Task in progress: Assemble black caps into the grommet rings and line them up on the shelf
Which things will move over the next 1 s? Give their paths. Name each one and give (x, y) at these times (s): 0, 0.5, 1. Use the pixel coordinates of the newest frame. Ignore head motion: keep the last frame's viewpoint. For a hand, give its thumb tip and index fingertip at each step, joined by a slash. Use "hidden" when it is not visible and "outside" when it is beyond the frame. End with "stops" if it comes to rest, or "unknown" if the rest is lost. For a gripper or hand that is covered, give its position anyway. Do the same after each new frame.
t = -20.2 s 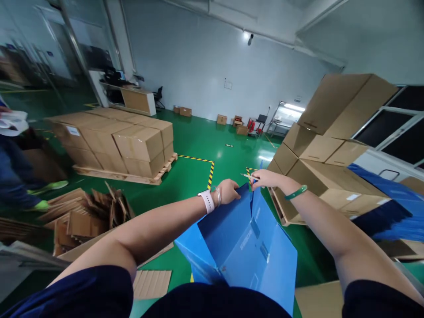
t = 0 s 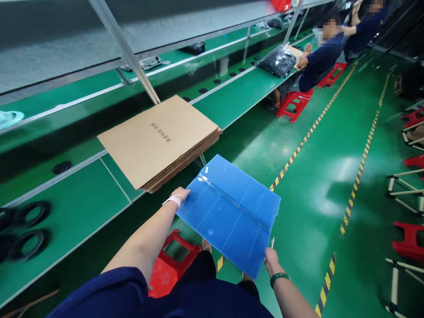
filled blue corrugated plastic box: (229, 212) (259, 246) outside
slim silver utility knife: (272, 244) (301, 214) (203, 283)
left hand: (190, 192)/(186, 192) (195, 257)/(191, 260) outside
right hand: (261, 242)/(261, 246) (294, 217)/(296, 224) (199, 298)/(212, 286)

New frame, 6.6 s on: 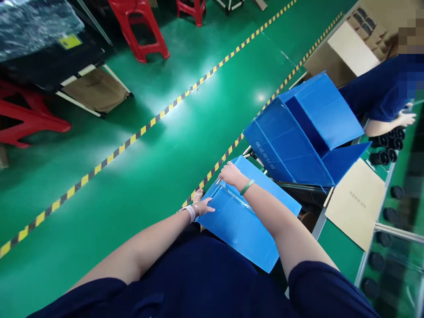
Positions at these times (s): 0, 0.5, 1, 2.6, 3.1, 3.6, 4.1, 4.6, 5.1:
filled blue corrugated plastic box: (248, 212) (238, 205) (247, 205) outside stops
slim silver utility knife: hidden hidden (229, 191) outside outside outside outside outside outside
right hand: (223, 178)/(223, 181) (219, 167)/(220, 169) (233, 194)/(231, 191) outside outside outside outside outside outside

